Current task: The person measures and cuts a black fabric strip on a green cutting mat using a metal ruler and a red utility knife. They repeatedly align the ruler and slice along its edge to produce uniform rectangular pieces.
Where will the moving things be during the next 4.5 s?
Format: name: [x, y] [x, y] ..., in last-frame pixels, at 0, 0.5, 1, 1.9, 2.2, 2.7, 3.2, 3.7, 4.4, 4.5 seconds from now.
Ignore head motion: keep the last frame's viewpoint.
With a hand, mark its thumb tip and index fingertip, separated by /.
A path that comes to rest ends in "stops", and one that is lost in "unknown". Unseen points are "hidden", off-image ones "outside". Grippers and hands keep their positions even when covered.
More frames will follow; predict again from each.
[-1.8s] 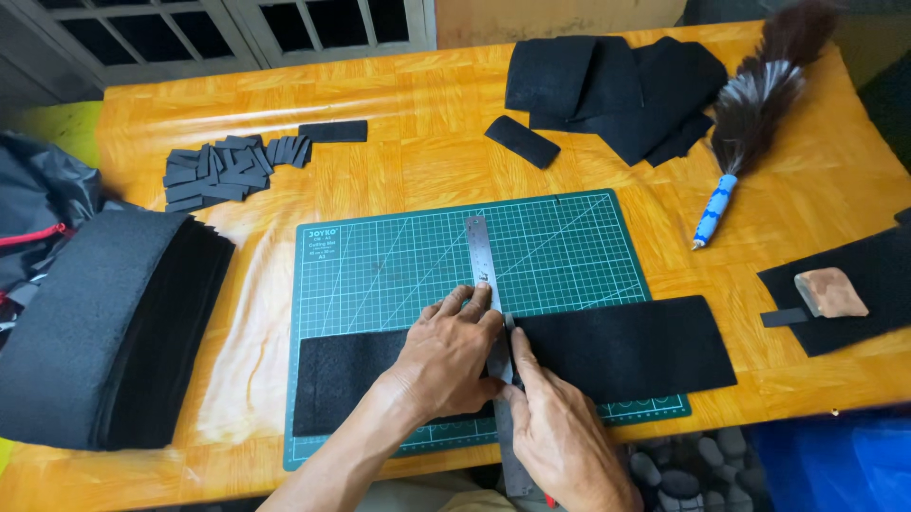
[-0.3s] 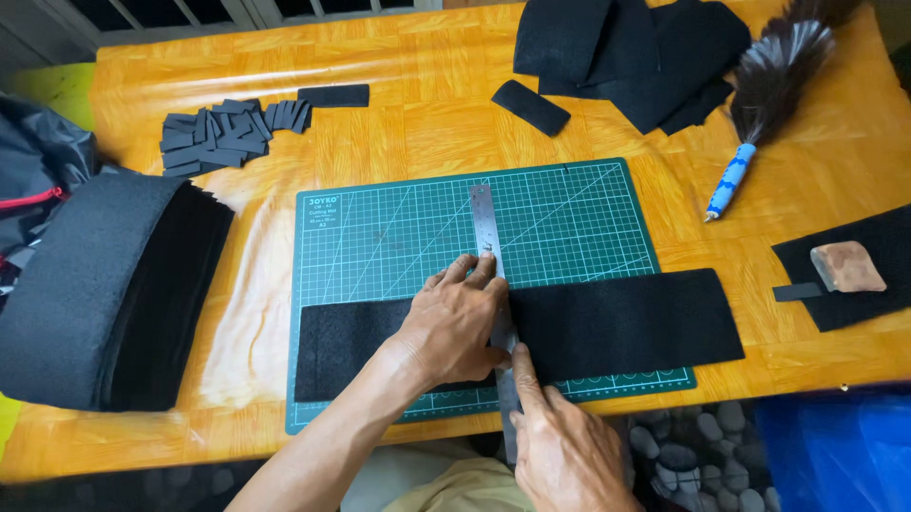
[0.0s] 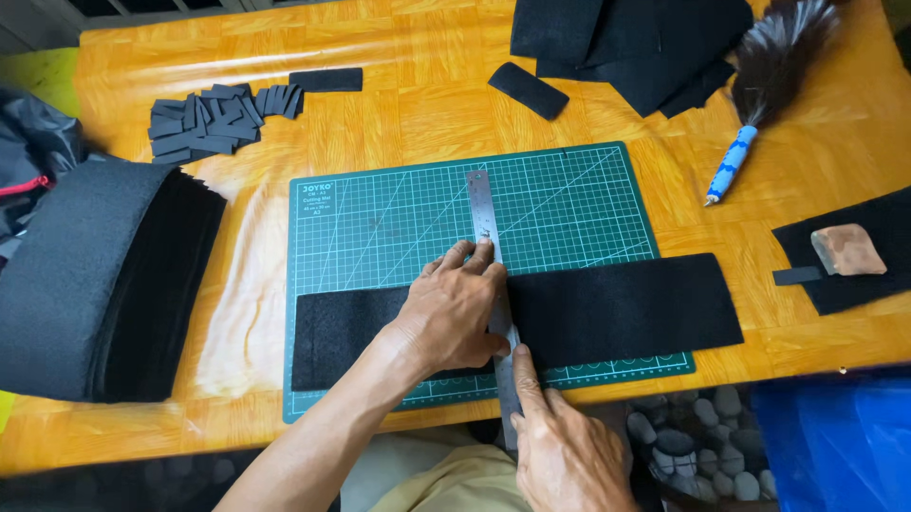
red utility knife: [524, 395] [535, 423] [538, 426] [542, 344] [523, 337] [518, 350] [520, 366] [525, 385] [535, 427] [536, 431]
right hand: [510, 422]/[517, 345] [518, 463]/[523, 376] [534, 481]/[528, 399] [525, 362]/[538, 290] [510, 356]/[522, 287] [505, 359]/[512, 291] [512, 382]/[515, 312] [514, 413]/[518, 334] [524, 475]/[529, 388] [526, 475]/[528, 388]

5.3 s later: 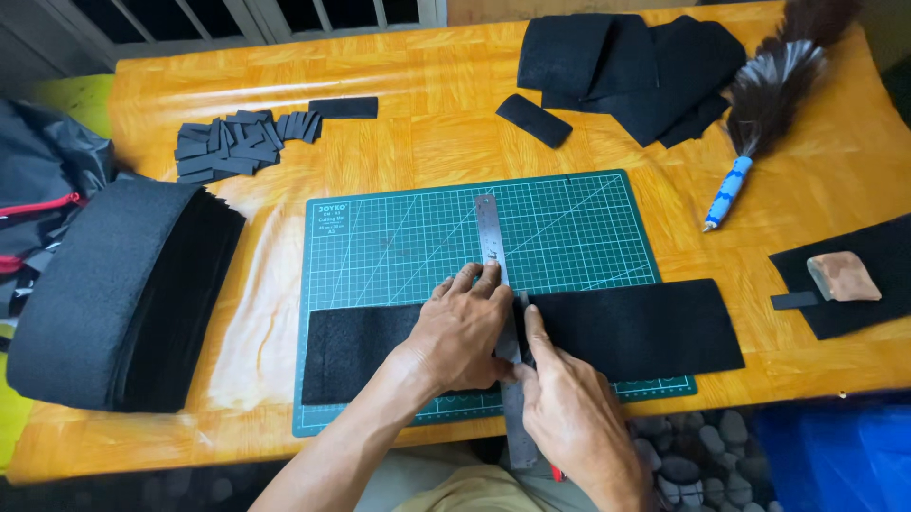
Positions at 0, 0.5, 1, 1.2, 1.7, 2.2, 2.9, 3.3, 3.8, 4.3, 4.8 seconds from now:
red utility knife: [530, 356] [523, 366] [528, 391] [531, 402] [537, 418] [540, 439] [576, 450] [578, 420] [604, 407] [532, 360] [523, 368]
long black fabric strip: [628, 331] [628, 331] [628, 331] [628, 331] [628, 331] [628, 331] [628, 331] [615, 313] [630, 344] stops
right hand: [516, 368]/[529, 304] [518, 372]/[518, 307] [528, 406]/[522, 336] [530, 420]/[526, 350] [527, 446]/[528, 366] [536, 478]/[530, 390] [560, 484]/[568, 392] [566, 448]/[568, 356] [585, 430]/[601, 342] [518, 371]/[530, 306] [522, 378]/[518, 310]

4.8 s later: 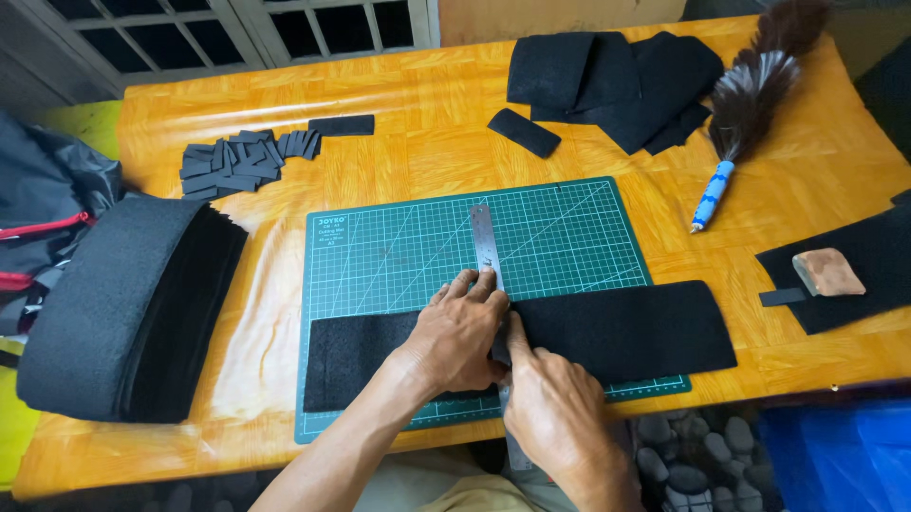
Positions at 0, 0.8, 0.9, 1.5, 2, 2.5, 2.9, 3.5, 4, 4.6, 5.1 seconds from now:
red utility knife: [518, 367] [521, 392] [524, 394] [518, 372] [525, 402] [536, 430] [540, 443] [577, 458] [586, 370] [523, 356] [518, 361]
right hand: [517, 377]/[512, 312] [532, 412]/[515, 336] [529, 410]/[518, 336] [507, 372]/[513, 307] [535, 420]/[518, 345] [544, 473]/[525, 380] [548, 497]/[529, 398] [560, 491]/[577, 399] [551, 415]/[587, 312] [515, 371]/[524, 311] [503, 368]/[518, 308]

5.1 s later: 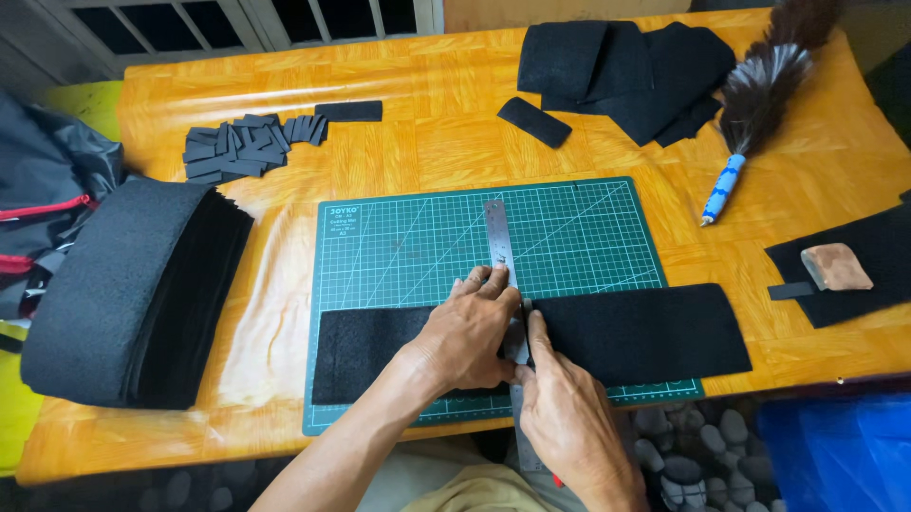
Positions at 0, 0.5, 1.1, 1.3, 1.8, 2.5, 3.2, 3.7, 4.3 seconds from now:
red utility knife: [532, 363] [527, 368] [536, 395] [539, 407] [548, 450] [588, 336] [548, 356] [530, 364] [531, 377]
right hand: [517, 370]/[533, 309] [532, 381]/[527, 307] [544, 423]/[529, 338] [546, 449]/[533, 356] outside/[540, 402] [547, 367]/[599, 308] [535, 367]/[546, 308] [532, 378]/[529, 313] [524, 389]/[526, 323]

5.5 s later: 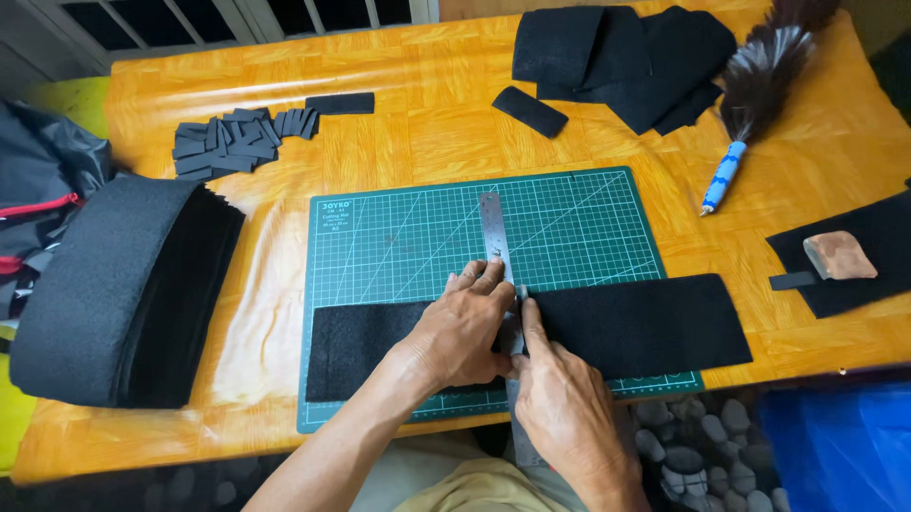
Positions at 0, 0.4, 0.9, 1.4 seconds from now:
red utility knife: [528, 350] [524, 353] [542, 407] [592, 336]
right hand: [522, 361]/[527, 298] [519, 367]/[521, 304] [528, 433]/[539, 355] [562, 352]/[604, 304]

